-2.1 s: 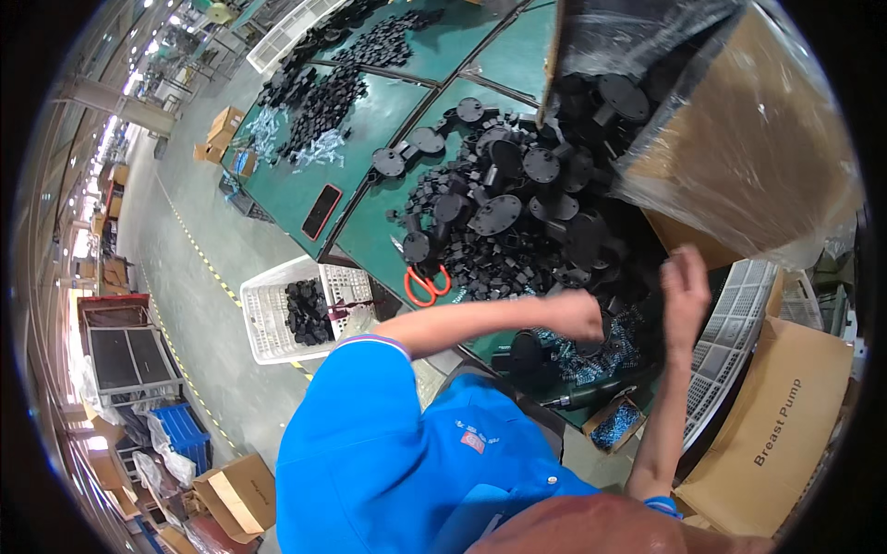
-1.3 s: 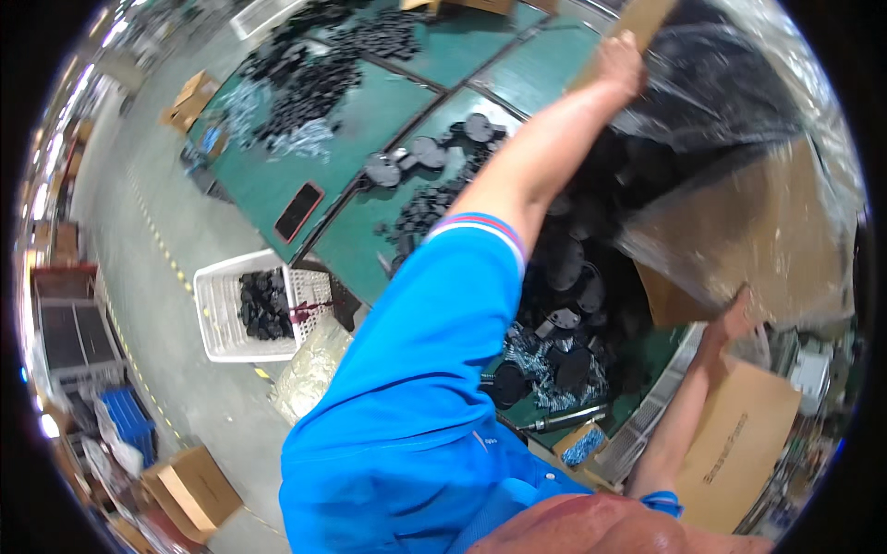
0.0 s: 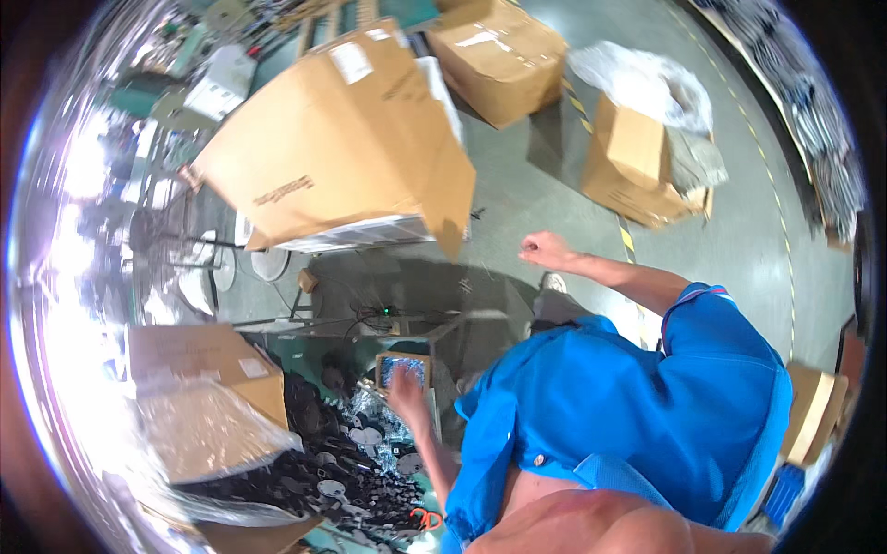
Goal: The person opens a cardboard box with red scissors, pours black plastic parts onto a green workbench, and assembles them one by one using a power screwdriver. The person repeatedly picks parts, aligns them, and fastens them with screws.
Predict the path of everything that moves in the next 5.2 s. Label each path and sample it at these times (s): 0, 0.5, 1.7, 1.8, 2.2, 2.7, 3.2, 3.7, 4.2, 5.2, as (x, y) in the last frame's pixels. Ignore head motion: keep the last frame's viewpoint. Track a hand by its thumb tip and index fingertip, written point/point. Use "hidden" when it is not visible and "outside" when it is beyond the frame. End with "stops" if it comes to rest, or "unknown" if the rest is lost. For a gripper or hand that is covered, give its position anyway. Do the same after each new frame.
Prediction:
small cardboard box with blue edging and white label: hidden hidden hidden outside outside outside outside outside outside (592, 44)
left hand: (420, 369)/(407, 357) outside/(660, 6) outside outside outside outside outside outside outside (621, 24)/(631, 60)
right hand: (517, 259)/(520, 254) (616, 232)/(614, 239) (621, 2)/(621, 6) outside outside outside outside unknown

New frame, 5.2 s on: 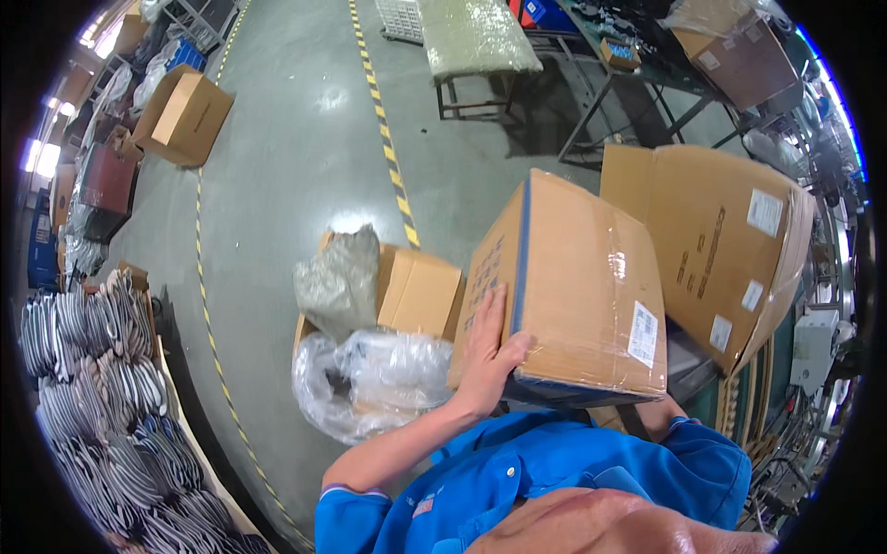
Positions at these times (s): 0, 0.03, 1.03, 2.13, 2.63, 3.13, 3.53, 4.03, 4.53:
small cardboard box with blue edging and white label: (568, 291) (566, 269) outside outside outside outside outside outside outside
left hand: (518, 345)/(495, 297) (518, 319)/(494, 275) outside outside outside outside outside outside outside

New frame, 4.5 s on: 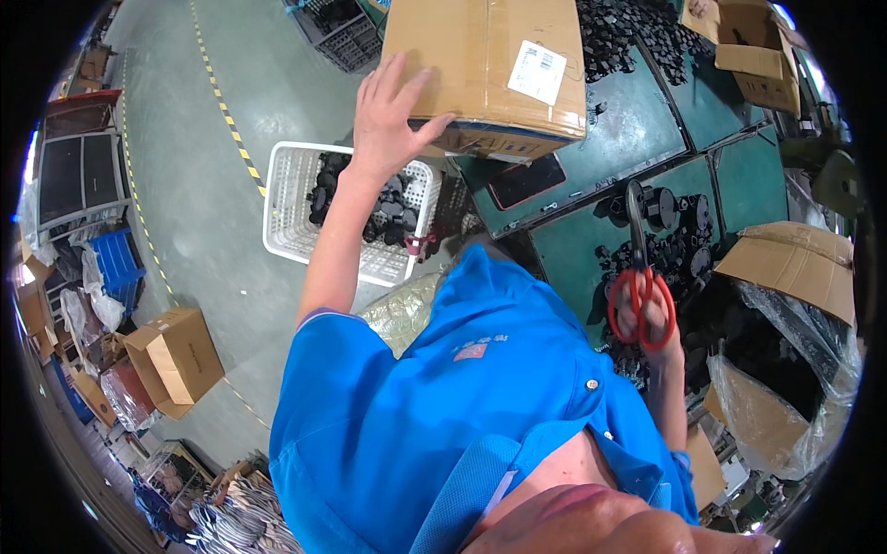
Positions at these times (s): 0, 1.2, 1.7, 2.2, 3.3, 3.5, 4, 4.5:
small cardboard box with blue edging and white label: (485, 72) (471, 79) (473, 78) (479, 79) (476, 80) (475, 78) (466, 58) (457, 43)
red-handled scissors: (640, 277) (520, 139) (544, 179) (535, 193) (496, 163) (492, 153) (484, 100) (498, 77)
left hand: (441, 115)/(424, 71) (334, 60)/(377, 41) (446, 132)/(445, 77) (448, 117)/(452, 72) (454, 120)/(465, 76) (445, 126)/(453, 107) (450, 123)/(443, 118) (448, 132)/(443, 123)
right hand: (641, 312)/(627, 301) (512, 193)/(535, 129) (566, 179)/(567, 222) (562, 182)/(540, 238) (525, 160)/(498, 213) (523, 140)/(488, 203) (523, 69)/(480, 141) (525, 40)/(509, 122)

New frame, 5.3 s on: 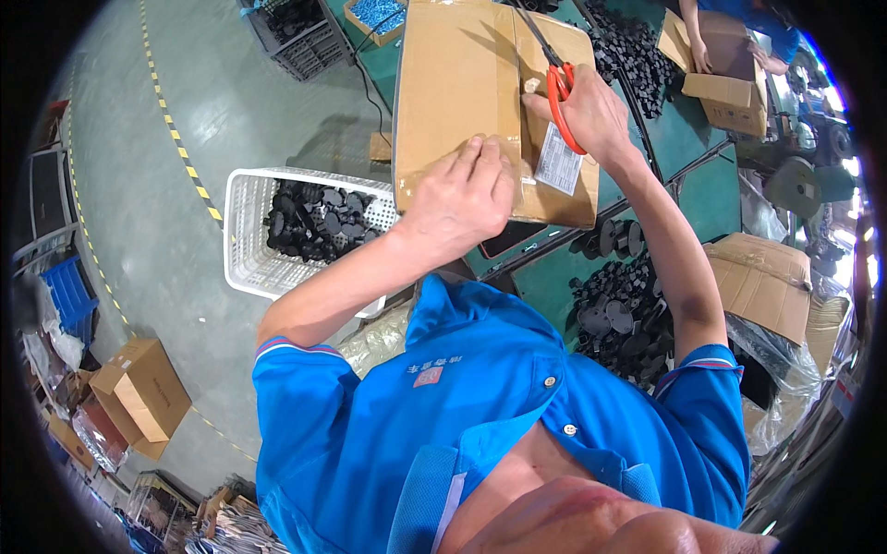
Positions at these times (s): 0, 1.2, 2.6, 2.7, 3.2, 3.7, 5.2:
small cardboard box with blue edging and white label: (496, 111) (446, 104) (440, 114) (441, 111) (463, 105) (447, 104) (471, 104)
red-handled scissors: (559, 80) (570, 52) (583, 39) (576, 37) outside (572, 312) (630, 408)
left hand: (491, 181)/(498, 155) (279, 135)/(272, 134) (526, 49)/(514, 47) (529, 49)/(518, 45) (600, 63)/(596, 58) (499, 37)/(500, 44) (638, 334)/(654, 333)
right hand: (528, 101)/(574, 94) (541, 72)/(563, 60) (585, 49)/(592, 25) (577, 45)/(581, 22) outside (576, 291)/(579, 305) (630, 411)/(635, 413)

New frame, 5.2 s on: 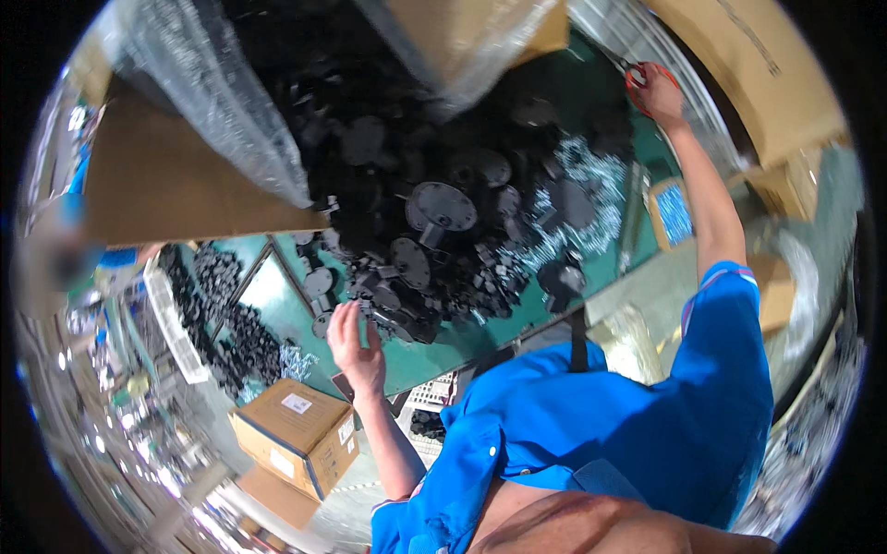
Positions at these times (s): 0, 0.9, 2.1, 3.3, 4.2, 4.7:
red-handled scissors: (636, 76) (606, 70) stops
large plastic-lined carton of black parts: (312, 69) (306, 69) (235, 146) (301, 166) (301, 166) hidden
stool with plastic-wrapped pale cushion: (624, 343) (624, 343) (624, 343) (616, 359) (639, 323) (487, 393)
left hand: (367, 325)/(356, 302) (194, 159)/(174, 111) (281, 244)/(271, 222) (507, 306)/(521, 292) (536, 312)/(545, 297) (555, 343)/(558, 332)
right hand: (638, 84)/(643, 68) (570, 55)/(569, 48) (423, 31)/(420, 4) (561, 363)/(558, 356) (618, 312)/(615, 288) (643, 281)/(638, 265)

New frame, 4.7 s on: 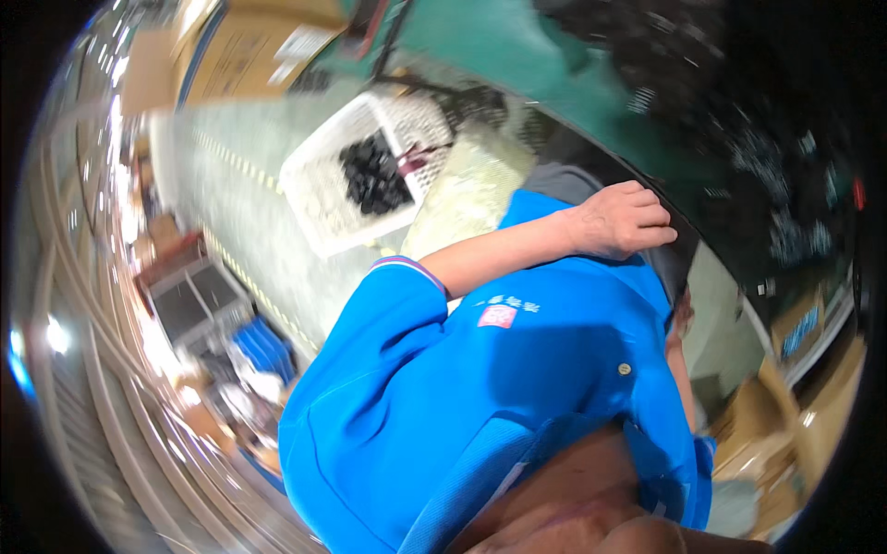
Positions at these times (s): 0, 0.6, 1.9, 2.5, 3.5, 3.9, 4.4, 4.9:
stool with plastic-wrapped pale cushion: (471, 194) (526, 163) stops
round black plastic housing with stem: (735, 201) (735, 201) (727, 245) (698, 210) (719, 226) (719, 226) (719, 226) (712, 220)
small black plastic insert: hidden hidden hidden (661, 123) (732, 193) (737, 214) hidden hidden
left hand: (644, 235)/(670, 230) (582, 185)/(594, 167) (652, 149)/(666, 132) (669, 140)/(671, 119) (726, 202)/(744, 173) (723, 216)/(756, 164) (709, 192)/(727, 153) (708, 202)/(708, 167)
right hand: (666, 305)/(677, 290) (704, 292)/(705, 286) (746, 255)/(758, 237) (720, 213)/(731, 193) (731, 221)/(748, 201) (730, 228)/(743, 204) (753, 235)/(767, 220) (742, 202)/(755, 184)

